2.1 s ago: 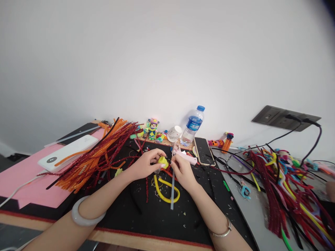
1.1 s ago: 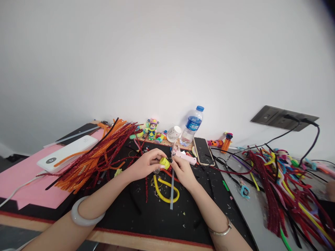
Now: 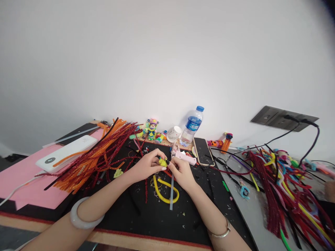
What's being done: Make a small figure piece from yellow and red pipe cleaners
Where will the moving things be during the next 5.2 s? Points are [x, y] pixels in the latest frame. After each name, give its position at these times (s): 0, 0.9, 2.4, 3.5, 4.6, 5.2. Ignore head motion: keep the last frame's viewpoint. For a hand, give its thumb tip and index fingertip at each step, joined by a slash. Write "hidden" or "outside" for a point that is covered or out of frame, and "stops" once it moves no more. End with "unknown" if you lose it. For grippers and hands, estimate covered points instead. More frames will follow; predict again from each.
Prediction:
yellow and red pipe cleaner figure piece: [163, 163] [160, 157] [156, 149] [158, 151] [164, 158] [164, 158]
left hand: [164, 169]/[163, 161] [162, 161]/[156, 157] [154, 152]/[154, 152] [158, 156]/[154, 151] [164, 163]/[159, 157] [165, 162]/[159, 157]
right hand: [169, 163]/[172, 170] [186, 160]/[185, 152] [176, 162]/[177, 159] [187, 160]/[186, 149] [171, 163]/[171, 166] [170, 163]/[170, 166]

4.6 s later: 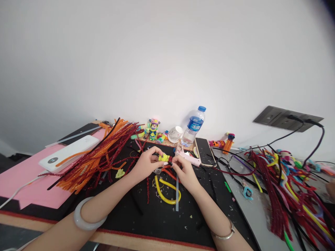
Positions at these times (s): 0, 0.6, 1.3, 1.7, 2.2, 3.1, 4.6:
right hand: [173, 163]/[173, 167] [172, 164]/[172, 166] [171, 164]/[172, 167] [171, 165]/[171, 168] [171, 166]/[170, 167] [173, 163]/[169, 156] [172, 164]/[169, 155]

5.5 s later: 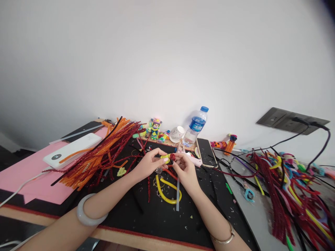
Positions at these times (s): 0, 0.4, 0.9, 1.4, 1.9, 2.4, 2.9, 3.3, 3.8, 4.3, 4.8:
yellow and red pipe cleaner figure piece: [167, 158] [167, 158] [167, 158] [167, 158] [163, 153] stops
left hand: [169, 160]/[166, 158] [169, 161]/[164, 159] [168, 160]/[164, 158] [169, 160]/[164, 159] [165, 153]/[159, 153] [164, 152]/[159, 152] stops
right hand: [173, 163]/[173, 157] [172, 164]/[172, 158] [172, 164]/[171, 157] [173, 165]/[171, 157] [180, 158]/[177, 152] [178, 161]/[175, 156] stops

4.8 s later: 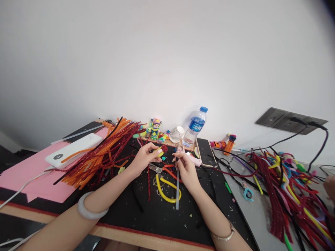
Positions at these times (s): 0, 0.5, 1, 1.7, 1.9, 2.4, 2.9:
right hand: [178, 160]/[174, 155] [179, 167]/[175, 169] [179, 170]/[174, 172] [177, 165]/[172, 162] [176, 164]/[171, 159] [179, 167]/[173, 168] [179, 159]/[175, 154]

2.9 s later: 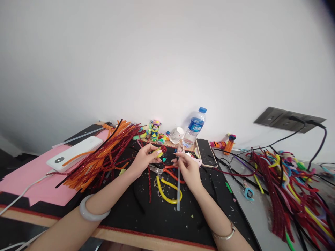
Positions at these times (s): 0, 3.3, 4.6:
right hand: [179, 160]/[175, 155] [200, 144]/[200, 134] [171, 156]/[168, 149]

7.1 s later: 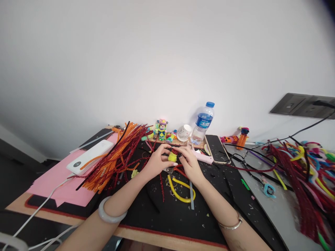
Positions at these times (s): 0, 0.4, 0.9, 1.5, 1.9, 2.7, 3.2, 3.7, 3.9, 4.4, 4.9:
yellow and red pipe cleaner figure piece: [173, 156] [171, 154] [174, 156] [174, 155] [171, 155] [153, 142] [155, 141] [165, 147] [167, 149] [161, 144] [155, 140]
glittery red pipe cleaner: [162, 187] [162, 187] [162, 187] [162, 187] [162, 187] [160, 173] [172, 155] [180, 176] [181, 182] [179, 175] [196, 184]
left hand: [177, 164]/[171, 149] [176, 162]/[171, 146] [175, 163]/[176, 147] [171, 161]/[175, 146] [168, 160]/[173, 146] [157, 144]/[154, 136] [159, 143]/[156, 136] [168, 149]/[166, 140] [170, 152]/[167, 137] [160, 144]/[158, 133] [154, 140]/[152, 132]
right hand: [182, 156]/[174, 149] [177, 164]/[172, 147] [177, 161]/[175, 148] [178, 162]/[175, 147] [177, 163]/[172, 149] [163, 177]/[165, 181] [175, 160]/[178, 156] [178, 160]/[172, 161] [179, 159]/[175, 159] [176, 161]/[180, 167] [183, 158]/[182, 151]

